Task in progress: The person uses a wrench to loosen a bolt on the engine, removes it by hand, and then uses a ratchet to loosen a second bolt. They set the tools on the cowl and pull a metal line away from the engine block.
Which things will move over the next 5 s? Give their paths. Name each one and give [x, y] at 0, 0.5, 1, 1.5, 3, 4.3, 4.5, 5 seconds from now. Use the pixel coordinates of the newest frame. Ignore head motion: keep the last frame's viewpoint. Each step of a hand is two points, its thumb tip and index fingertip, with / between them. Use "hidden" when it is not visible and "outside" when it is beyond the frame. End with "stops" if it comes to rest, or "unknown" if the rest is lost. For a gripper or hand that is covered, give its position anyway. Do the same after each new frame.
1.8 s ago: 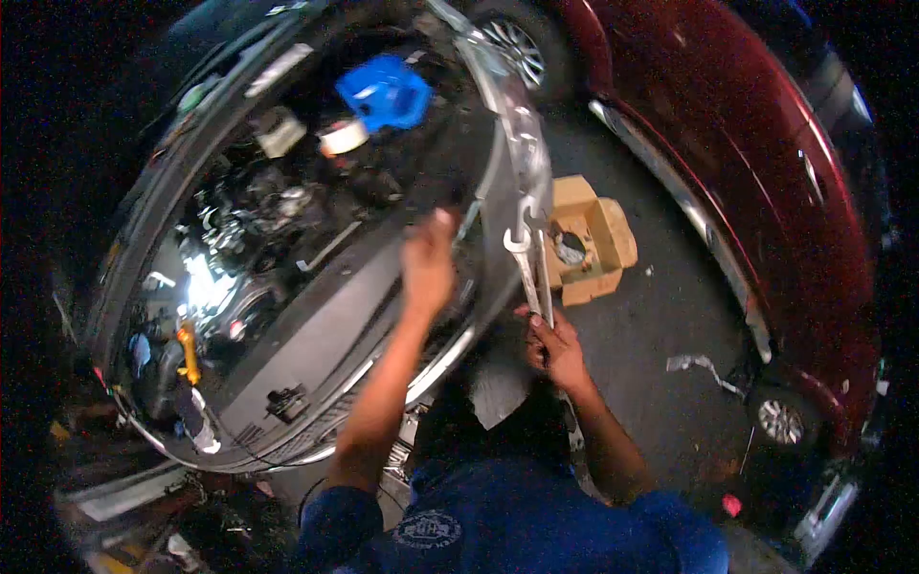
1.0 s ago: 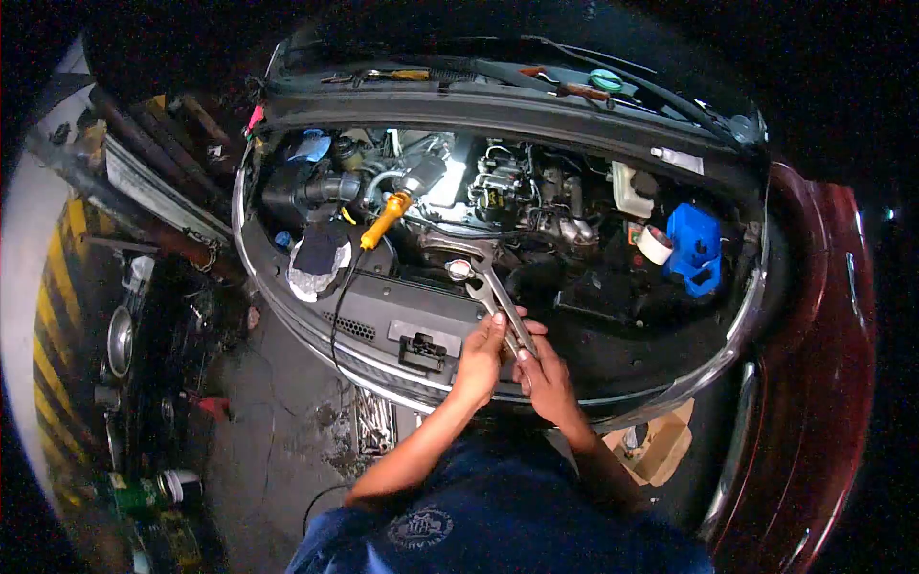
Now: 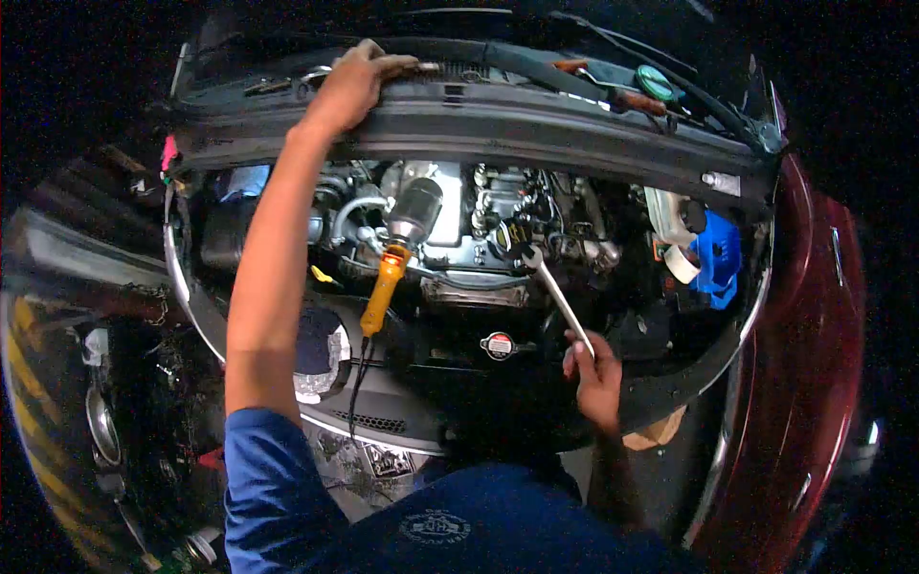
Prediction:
silver combination wrench: [561, 303] [529, 208] [525, 204] [520, 202] stops
silver combination wrench: [402, 69] [390, 75] [361, 78] stops
left hand: [381, 73]/[411, 60] [383, 76]/[387, 65] [519, 237]/[521, 231] [541, 251]/[536, 249] [535, 250]/[531, 241] [542, 259]/[537, 253] stops
right hand: [578, 343]/[568, 336] [564, 225]/[565, 217] [552, 211]/[549, 202] [548, 209]/[539, 197] [546, 186]/[535, 191] [547, 184]/[535, 189] [542, 185]/[532, 190] [540, 188]/[528, 192]

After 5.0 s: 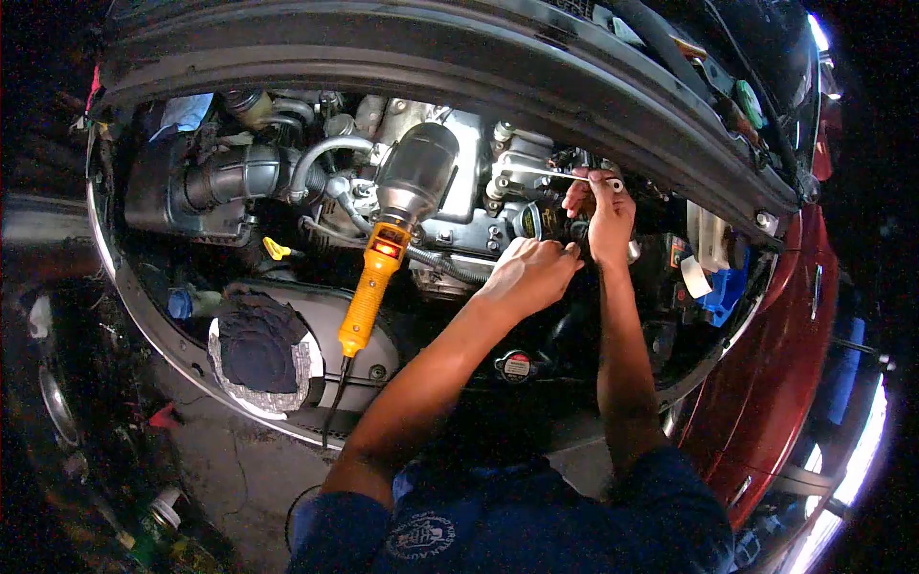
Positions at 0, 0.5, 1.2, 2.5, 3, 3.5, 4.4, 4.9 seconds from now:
silver combination wrench: [560, 175] [535, 169] [571, 177] [614, 235] outside outside outside outside
silver combination wrench: outside outside outside outside outside outside [383, 59] [636, 335]
left hand: [582, 268]/[571, 253] [566, 268]/[565, 258] [578, 271]/[563, 259] [573, 272]/[559, 259] [583, 272]/[569, 257] outside [304, 149]/[299, 156] [604, 425]/[622, 400]
right hand: [595, 175]/[577, 174] [517, 175]/[526, 165] [606, 174]/[590, 174] [677, 244]/[647, 278] outside outside [710, 61]/[693, 23] [637, 359]/[624, 357]

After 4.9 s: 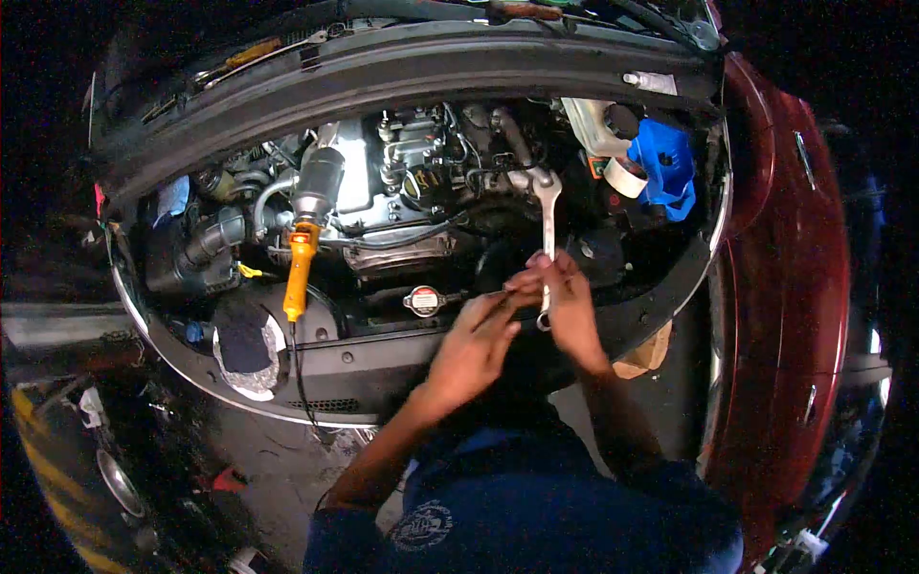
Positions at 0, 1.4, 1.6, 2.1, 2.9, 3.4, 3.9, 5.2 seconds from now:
silver combination wrench: [549, 244] [499, 132] [499, 131] [497, 132] [527, 130] [504, 112] [499, 117] [513, 121]
left hand: [514, 329]/[519, 296] [382, 297]/[369, 281] [383, 297]/[369, 280] [382, 297]/[369, 279] [382, 297]/[369, 282] [382, 297]/[368, 281] [382, 297]/[368, 282] [322, 236]/[296, 209]
right hand: [543, 261]/[532, 264] [498, 136]/[498, 125] [498, 132]/[495, 126] [493, 134]/[496, 130] [528, 134]/[530, 128] [494, 117]/[497, 114] [493, 119]/[493, 120] [511, 124]/[505, 119]

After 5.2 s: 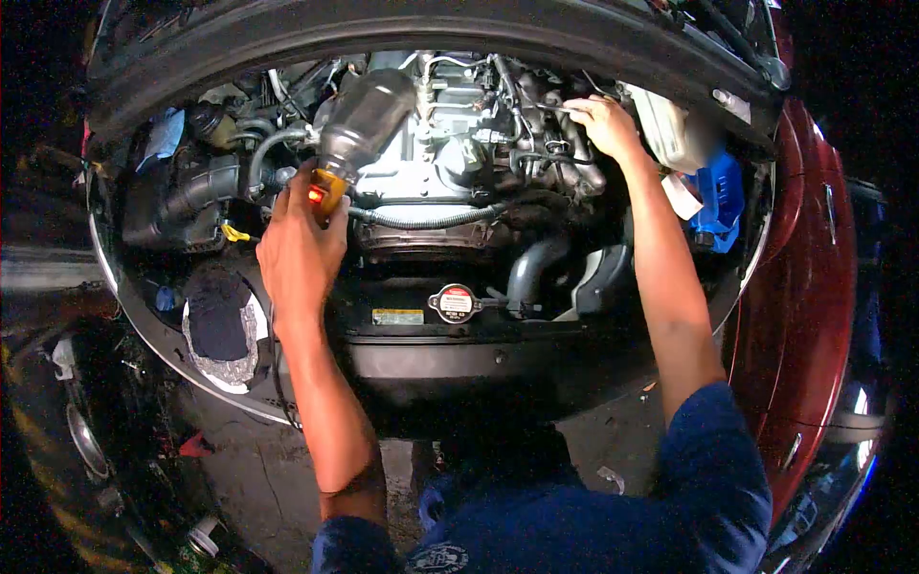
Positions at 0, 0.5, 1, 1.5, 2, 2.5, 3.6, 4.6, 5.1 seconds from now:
silver combination wrench: [566, 109] [545, 105] [548, 111] [548, 113] [547, 113] [552, 109] [543, 104] [545, 118] [548, 106]
work light with yellow handle: [326, 189] [361, 193] [339, 195] [326, 198] [328, 201] [316, 201] [333, 200] [327, 197] [322, 202]
left hand: [335, 201]/[305, 160] [366, 210]/[341, 168] [346, 212]/[316, 171] [339, 210]/[299, 173] [339, 213]/[301, 176] [321, 216]/[282, 178] [339, 219]/[299, 171] [329, 219]/[291, 173] [329, 220]/[285, 176]

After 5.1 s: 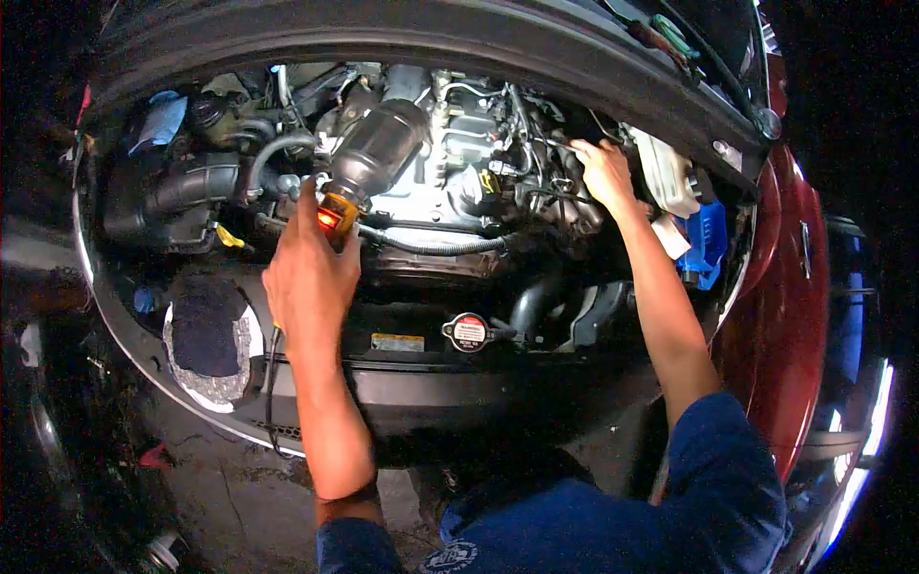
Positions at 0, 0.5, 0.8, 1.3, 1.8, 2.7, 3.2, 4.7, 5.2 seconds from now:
silver combination wrench: [566, 145] [614, 158] outside outside outside stops
work light with yellow handle: [335, 215] [327, 213] [332, 207] [313, 212] [312, 222] stops
ratchet with yellow handle: hidden outside outside outside outside outside [641, 316] [492, 153] [480, 144]
metal socket extension: hidden outside outside outside outside outside [306, 62] [457, 143] [448, 149]
left hand: [345, 235]/[305, 181] [331, 240]/[283, 188] [335, 249]/[295, 196] [304, 225]/[274, 201] outside outside [276, 110]/[286, 102] [464, 150]/[453, 138] [458, 160]/[448, 143]
right hand: [584, 152]/[574, 140] [640, 199]/[629, 177] [596, 3]/outside outside outside outside [663, 305]/[602, 299] [476, 134]/[470, 132] [472, 141]/[460, 129]

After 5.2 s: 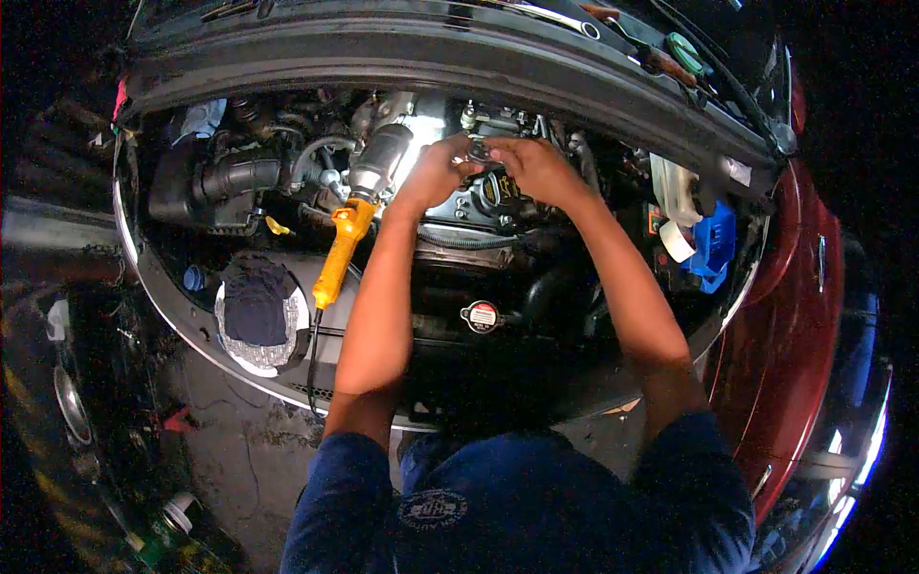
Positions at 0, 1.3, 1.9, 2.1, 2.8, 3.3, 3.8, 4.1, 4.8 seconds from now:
ratchet with yellow handle: [500, 156] [512, 169] [517, 160] [517, 167] [517, 164] [517, 169] [509, 186] [500, 188] [518, 171]
left hand: [481, 168]/[472, 151] [470, 172]/[473, 147] [492, 156]/[482, 152] [489, 120]/[490, 143] [489, 123]/[497, 149] [494, 124]/[499, 144] [502, 130]/[502, 150] [497, 129]/[496, 152] [492, 121]/[494, 156]
right hand: [493, 153]/[483, 140] [522, 179]/[512, 167] [525, 169]/[527, 160] [525, 171]/[532, 162] [525, 170]/[539, 170] [526, 177]/[541, 175] [520, 191]/[532, 200] [506, 197]/[514, 203] [529, 179]/[535, 170]

